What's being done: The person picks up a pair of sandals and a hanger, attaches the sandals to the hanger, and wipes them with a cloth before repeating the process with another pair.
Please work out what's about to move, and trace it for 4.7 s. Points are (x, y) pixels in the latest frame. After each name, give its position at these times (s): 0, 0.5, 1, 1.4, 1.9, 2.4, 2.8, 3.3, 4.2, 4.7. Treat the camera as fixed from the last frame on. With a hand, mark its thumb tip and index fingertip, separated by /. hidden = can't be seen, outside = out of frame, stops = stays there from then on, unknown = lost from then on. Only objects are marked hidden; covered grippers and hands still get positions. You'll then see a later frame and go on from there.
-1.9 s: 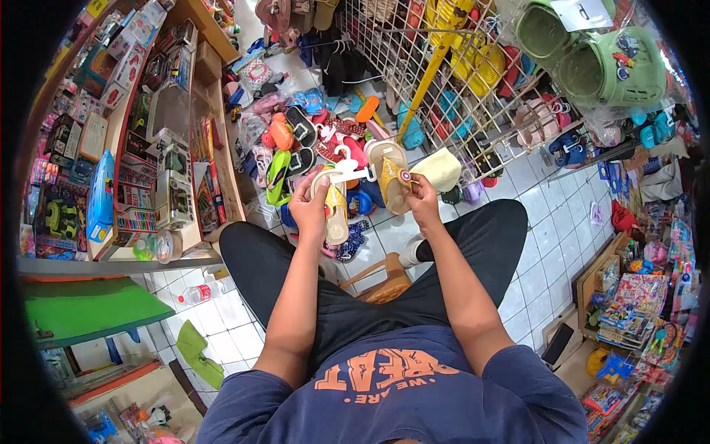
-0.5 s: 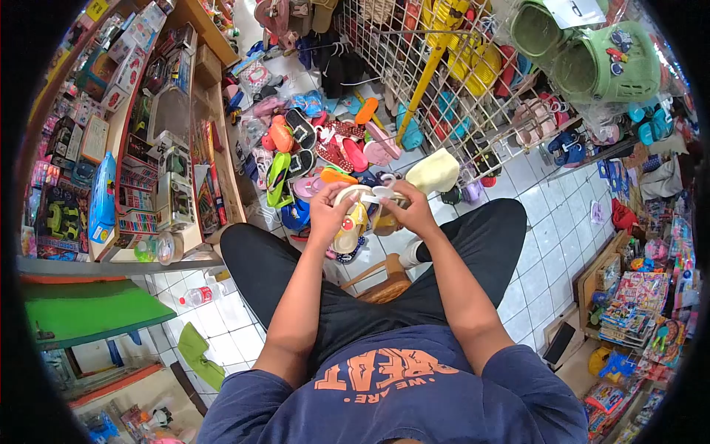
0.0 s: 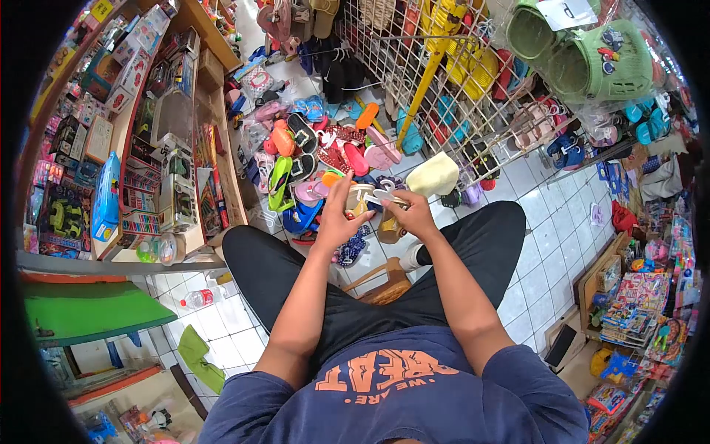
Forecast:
pair of beige and yellow sandals on a white hanger: (374, 208) (379, 211) (419, 181) (463, 162) (499, 147) (502, 141) stops
left hand: (370, 213)/(354, 173) (368, 216)/(357, 175) (382, 226)/(371, 184) (377, 225)/(373, 189) (377, 229)/(379, 198) (377, 232)/(379, 201) (374, 261)/(371, 237) (364, 256)/(360, 238) (356, 242)/(358, 230) (338, 192)/(338, 179)
right hand: (384, 203)/(389, 196) (386, 204)/(390, 197) (438, 178)/(447, 169) (484, 147)/(487, 146) (514, 137)/(520, 143) (502, 164)/(535, 171) (405, 217)/(412, 216) (390, 245)/(399, 246) (372, 250)/(380, 246) (366, 246)/(375, 240)

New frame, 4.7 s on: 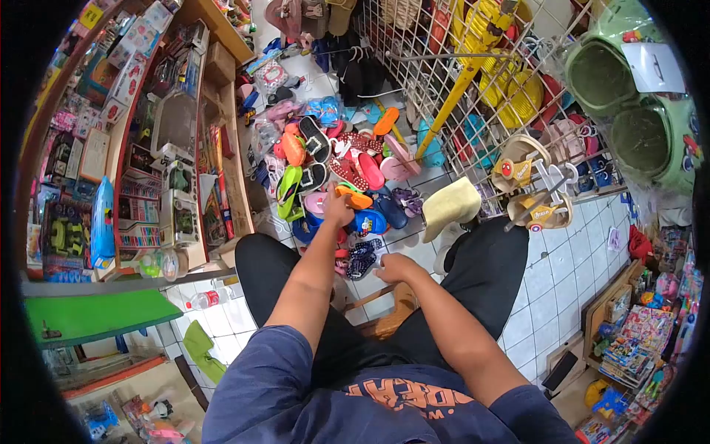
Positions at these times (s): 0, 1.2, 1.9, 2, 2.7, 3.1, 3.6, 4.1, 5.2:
orange flip-flop with green straps: (354, 196) (402, 228) (382, 226) (378, 240) (372, 215) (372, 225) (347, 217) (317, 174) (304, 148)
left hand: (350, 209)/(350, 194) (378, 238)/(384, 233) (378, 236)/(383, 236) (380, 247)/(384, 249) (364, 231)/(361, 230) (375, 240)/(368, 241) (343, 217)/(344, 220) (314, 180)/(314, 182) (317, 156)/(324, 153)
right hand: (374, 274)/(384, 267) (379, 228)/(388, 230) (383, 238)/(385, 227) (386, 250)/(390, 240) (374, 236)/(381, 237) (372, 248)/(384, 243) (373, 256)/(382, 245) (356, 252)/(363, 248) (374, 136)/(372, 124)

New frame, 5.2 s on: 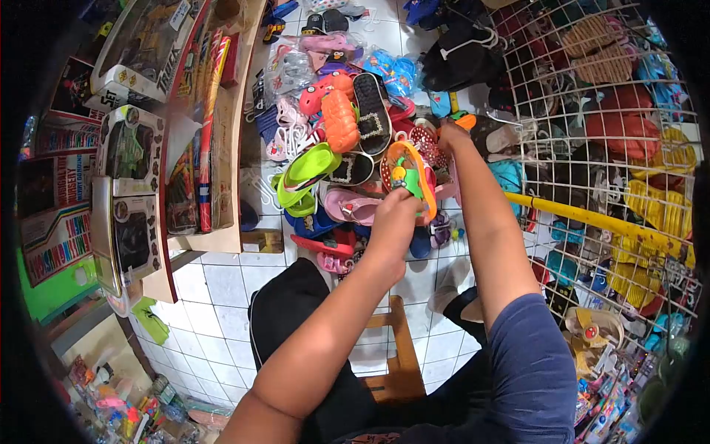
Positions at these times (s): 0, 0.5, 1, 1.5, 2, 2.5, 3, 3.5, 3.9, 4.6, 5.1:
orange flip-flop with green straps: (408, 181) (414, 188) (413, 191) (416, 185) (384, 144) (369, 238) (415, 392) (416, 361) (405, 338) (461, 342) (470, 348)
orange flip-flop with green straps: (463, 121) (463, 122) (465, 129) (469, 133) (447, 184) (448, 368) (445, 367) (430, 370) (423, 347) (459, 349) (469, 359)
left hand: (421, 203)/(430, 201) (428, 214)/(428, 210) (426, 216)/(427, 214) (430, 212)/(431, 210) (385, 174)/(386, 165) (366, 248)/(354, 233) (415, 397)/(413, 388) (434, 372)/(419, 345) (420, 342)/(417, 326) (444, 365)/(451, 345) (439, 370)/(446, 364)
right hand: (442, 143)/(442, 124) (445, 137)/(444, 123) (443, 134)/(455, 128) (453, 137)/(457, 138) (433, 196)/(448, 201) (446, 385)/(451, 382) (474, 362)/(458, 372) (449, 372)/(437, 371) (419, 375)/(426, 358) (463, 360)/(462, 330) (477, 365)/(466, 340)

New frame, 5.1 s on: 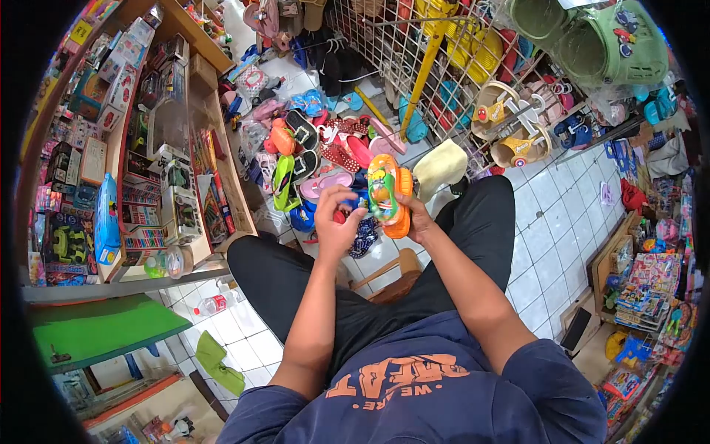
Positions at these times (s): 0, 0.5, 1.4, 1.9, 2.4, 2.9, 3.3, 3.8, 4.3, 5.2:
orange flip-flop with green straps: (383, 189) (354, 204) (358, 210) (363, 208) (371, 205) (375, 203) (370, 198) (362, 199) (356, 204) (367, 231)
orange flip-flop with green straps: (401, 204) (383, 212) (388, 208) (393, 206) (399, 203) (401, 200) (398, 200) (392, 205) (388, 208) (381, 234)
left hand: (361, 209)/(354, 196) (356, 199)/(342, 196) (367, 205)/(348, 190) (353, 196)/(351, 188) (372, 205)/(358, 202) (370, 206)/(367, 211) (385, 214)/(374, 208) (383, 219)/(366, 215) (379, 225)/(358, 214) (371, 246)/(363, 244)
right hand: (395, 196)/(384, 190) (374, 209)/(374, 200) (386, 197)/(383, 189) (389, 194)/(385, 187) (401, 185)/(386, 187) (400, 183)/(389, 183) (396, 187)/(390, 186) (389, 191)/(385, 191) (390, 192)/(387, 193) (374, 225)/(380, 215)

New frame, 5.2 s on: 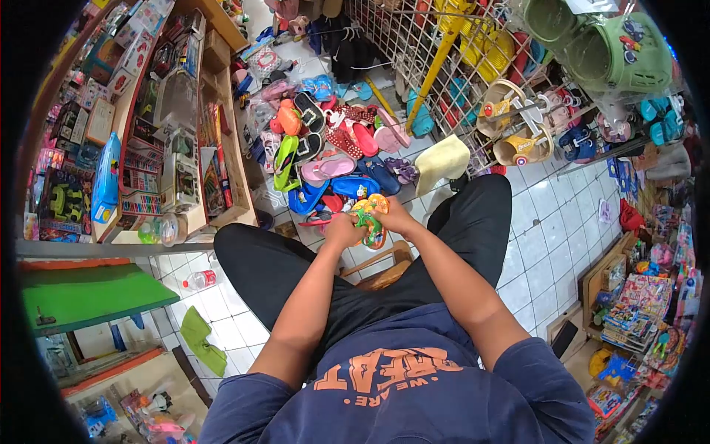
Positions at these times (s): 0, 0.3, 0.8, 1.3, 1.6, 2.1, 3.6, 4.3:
orange flip-flop with green straps: (364, 216) (362, 223) (362, 201) (358, 191) (357, 188) (354, 188) (358, 187) (384, 181)
orange flip-flop with green straps: (377, 221) (373, 232) (375, 202) (381, 191) (381, 189) (379, 189) (382, 198) (400, 195)
left hand: (366, 231)/(358, 228) (363, 234)/(357, 229) (364, 216)/(360, 216) (369, 206)/(365, 198) (369, 208)/(356, 192) (371, 210)/(352, 189) (369, 212)/(367, 196) (383, 205)/(384, 193)
right hand: (371, 211)/(378, 201) (371, 209)/(381, 206) (369, 202)/(381, 204) (379, 189)/(379, 199) (381, 187)/(379, 195) (381, 186)/(378, 195) (369, 200)/(376, 217) (395, 192)/(396, 203)

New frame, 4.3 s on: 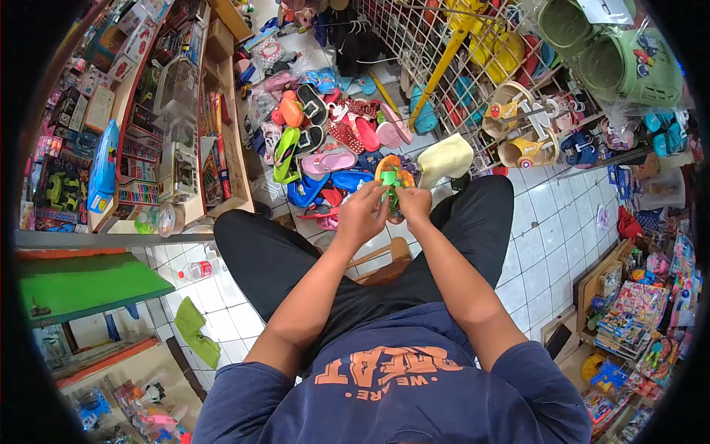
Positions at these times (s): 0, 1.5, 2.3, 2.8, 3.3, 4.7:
orange flip-flop with green straps: (387, 178) (356, 189) (358, 190) (363, 195) (362, 200) (375, 207)
orange flip-flop with green straps: (402, 192) (377, 182) (380, 184) (378, 196) (378, 202) (386, 198)
left hand: (385, 202)/(386, 189) (362, 180)/(356, 174) (366, 184)/(359, 181) (361, 182)/(358, 184) (353, 184)/(357, 196) (355, 224)/(354, 225)
right hand: (397, 189)/(398, 200) (382, 195)/(390, 199) (383, 196)/(392, 199) (379, 204)/(386, 200) (378, 205)/(380, 194) (390, 205)/(394, 206)

